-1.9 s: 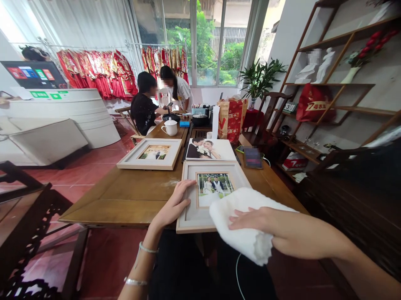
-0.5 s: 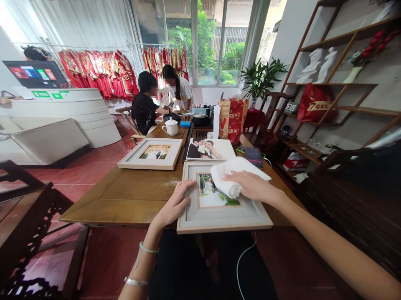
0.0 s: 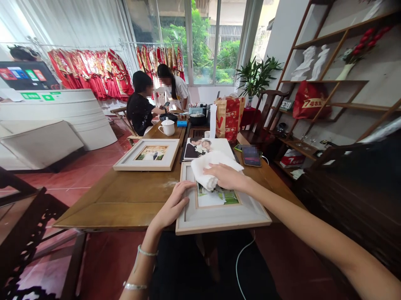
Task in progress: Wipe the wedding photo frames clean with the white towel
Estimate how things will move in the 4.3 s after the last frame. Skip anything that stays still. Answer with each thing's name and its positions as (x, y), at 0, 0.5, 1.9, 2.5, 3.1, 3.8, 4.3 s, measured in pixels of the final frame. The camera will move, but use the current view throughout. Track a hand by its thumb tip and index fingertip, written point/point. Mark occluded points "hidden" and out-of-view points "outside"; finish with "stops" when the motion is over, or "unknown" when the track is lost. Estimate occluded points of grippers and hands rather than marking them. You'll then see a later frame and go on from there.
white folded towel: (214, 168) (241, 206) (235, 171) (267, 225) (231, 193) (257, 196) (232, 242)
right hand: (221, 179)/(202, 175) (259, 216)/(233, 217) (237, 183)/(218, 173) (289, 242)/(252, 230) (242, 214)/(211, 199) (260, 215)/(234, 192) (266, 263)/(223, 258)

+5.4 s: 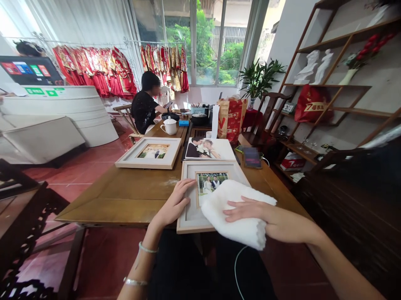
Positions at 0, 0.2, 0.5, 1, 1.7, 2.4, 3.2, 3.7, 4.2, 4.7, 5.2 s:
white folded towel: (239, 211) (242, 181) (236, 163) (245, 208) (225, 173) (234, 192) (237, 206) (217, 156) (217, 171) (238, 179) (235, 220)
right hand: (254, 224)/(226, 223) (256, 193)/(231, 187) (238, 175)/(221, 163) (265, 223)/(233, 218) (228, 187)/(208, 177) (252, 206)/(234, 194) (254, 215)/(232, 211) (219, 162)/(212, 157) (223, 184)/(208, 176) (244, 191)/(226, 182) (255, 238)/(216, 233)

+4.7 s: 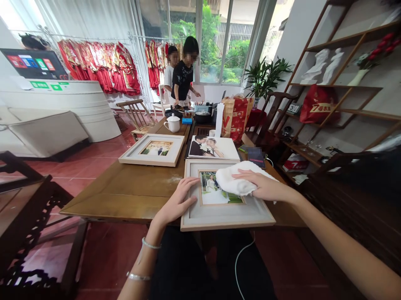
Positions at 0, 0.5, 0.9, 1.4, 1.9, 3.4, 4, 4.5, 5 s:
white folded towel: (243, 178) (241, 220) (245, 170) (229, 210) (249, 168) (228, 202) (232, 167) (224, 198) (241, 171)
left hand: (195, 196)/(203, 181) (192, 193)/(202, 181) (191, 193)/(200, 176) stops
right hand: (250, 191)/(231, 181) (262, 239)/(222, 232) (247, 184)/(231, 172) (246, 225)/(213, 218) (247, 179)/(232, 167) (241, 215)/(215, 210) (235, 179)/(217, 167) (236, 209)/(209, 205) (250, 186)/(229, 174)

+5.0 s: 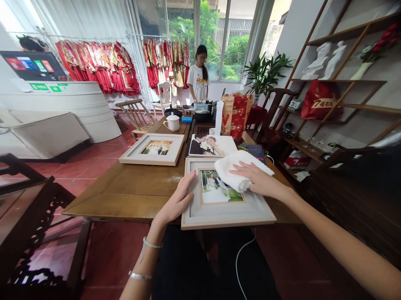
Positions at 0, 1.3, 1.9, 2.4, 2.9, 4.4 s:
white folded towel: (241, 169) (244, 193) (262, 195) (234, 173) (247, 169) (232, 175)
right hand: (250, 184)/(229, 173) (247, 216)/(227, 191) (278, 216)/(244, 197) (244, 187)/(220, 177) (250, 179)/(234, 174) (234, 189)/(213, 177)

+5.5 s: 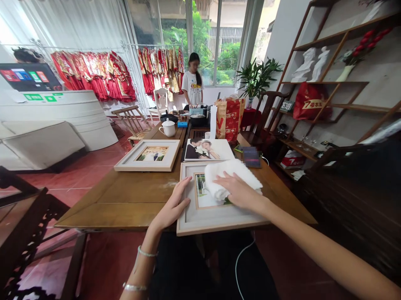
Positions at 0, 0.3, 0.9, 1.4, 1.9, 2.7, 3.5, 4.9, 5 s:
white folded towel: (230, 179) (227, 215) (248, 198) (216, 238) (234, 168) hidden (211, 197) (245, 179) (245, 174)
left hand: (189, 198)/(194, 178) (188, 199)/(193, 178) (188, 199)/(194, 178) (189, 198)/(193, 179) (189, 199)/(194, 178) (188, 197)/(193, 177) (198, 209)/(181, 171) (189, 197)/(191, 176) (189, 197)/(191, 176)
right hand: (235, 195)/(213, 182) (247, 232)/(213, 230) (254, 222)/(223, 203) (248, 261)/(202, 254) (240, 182)/(219, 171) unknown

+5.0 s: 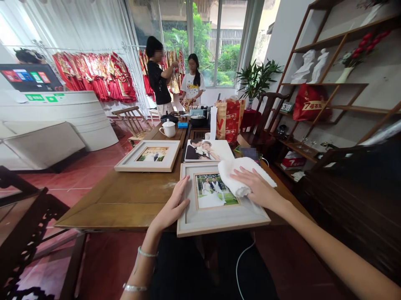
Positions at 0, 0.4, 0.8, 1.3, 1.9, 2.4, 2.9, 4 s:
white folded towel: (244, 175) (221, 215) (257, 198) (238, 200) (227, 207) (212, 160) (224, 182) (209, 216)
left hand: (188, 198)/(191, 176) (189, 198)/(191, 177) (187, 198)/(190, 177) (188, 195)/(191, 177) (189, 196)/(190, 178) (188, 195)/(192, 179) (188, 196)/(194, 183) (183, 187)/(191, 179)
right hand: (252, 193)/(229, 177) (243, 236)/(206, 220) (274, 223)/(237, 202) (240, 224)/(216, 202) (245, 225)/(213, 216) (214, 171)/(198, 163) (239, 191)/(217, 191) (235, 234)/(196, 230)

